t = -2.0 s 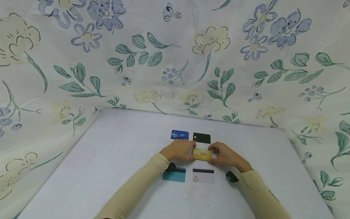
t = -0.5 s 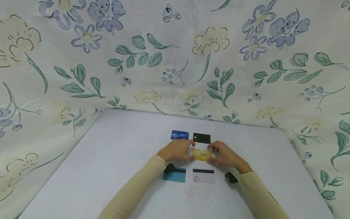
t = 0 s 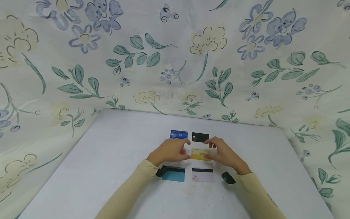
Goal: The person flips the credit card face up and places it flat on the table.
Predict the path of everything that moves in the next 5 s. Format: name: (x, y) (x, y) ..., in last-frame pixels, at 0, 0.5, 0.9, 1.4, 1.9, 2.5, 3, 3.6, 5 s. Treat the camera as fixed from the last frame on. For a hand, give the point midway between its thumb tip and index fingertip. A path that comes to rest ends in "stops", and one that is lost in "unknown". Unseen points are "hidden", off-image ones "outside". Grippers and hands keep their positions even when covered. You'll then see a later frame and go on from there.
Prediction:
left hand: (181, 150) (173, 153) (171, 154) (166, 159) (162, 166) (159, 170) stops
right hand: (195, 149) (191, 150) (187, 153) (181, 156) (175, 163) (174, 170) stops

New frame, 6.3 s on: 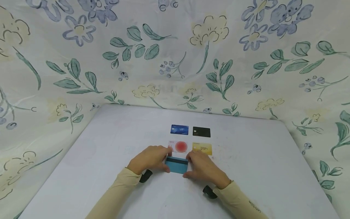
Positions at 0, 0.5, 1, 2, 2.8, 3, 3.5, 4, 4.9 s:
teal credit card: (176, 165) (177, 165) (178, 164) (177, 161) (179, 159) stops
left hand: (162, 164) (162, 163) (163, 162) (165, 160) (171, 159) (173, 159) (175, 158) stops
right hand: (176, 167) (176, 166) (175, 164) (176, 162) (176, 160) (176, 159) (176, 159) (174, 159) (173, 159)

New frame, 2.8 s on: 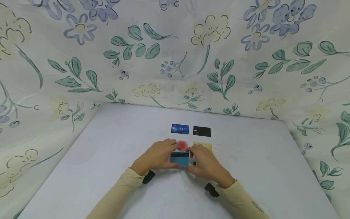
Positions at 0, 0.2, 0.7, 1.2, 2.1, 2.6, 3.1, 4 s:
left hand: (172, 159) (173, 158) (176, 157) (175, 158) (174, 156) (175, 156) (176, 156) (170, 151)

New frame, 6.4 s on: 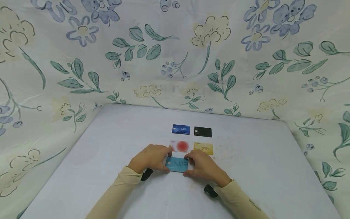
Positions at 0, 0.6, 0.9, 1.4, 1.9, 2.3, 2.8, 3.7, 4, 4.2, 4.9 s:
left hand: (162, 163) (162, 163) (163, 162) (176, 159) (185, 163) (188, 166) stops
right hand: (174, 166) (174, 166) (176, 163) (189, 158) (199, 161) (200, 165) (202, 168) stops

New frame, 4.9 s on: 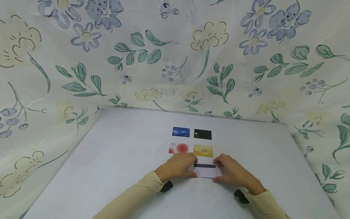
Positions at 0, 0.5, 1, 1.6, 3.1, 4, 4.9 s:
pale pink floral credit card: (205, 171) (205, 170) (207, 168) (207, 165) (208, 164) (208, 162) (209, 161)
left hand: (188, 170) (188, 169) (191, 165) (197, 164) (203, 164) (202, 161) (203, 160)
right hand: (204, 171) (204, 170) (205, 168) (204, 164) (204, 162) (203, 163) (197, 166)

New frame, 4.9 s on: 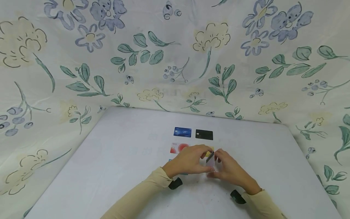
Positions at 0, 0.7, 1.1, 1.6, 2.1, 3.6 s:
pale pink floral credit card: (211, 161) (210, 160) (208, 159) (208, 159) (207, 161) (205, 168)
left hand: (204, 160) (203, 159) (199, 157) (195, 155) (192, 158) (188, 167)

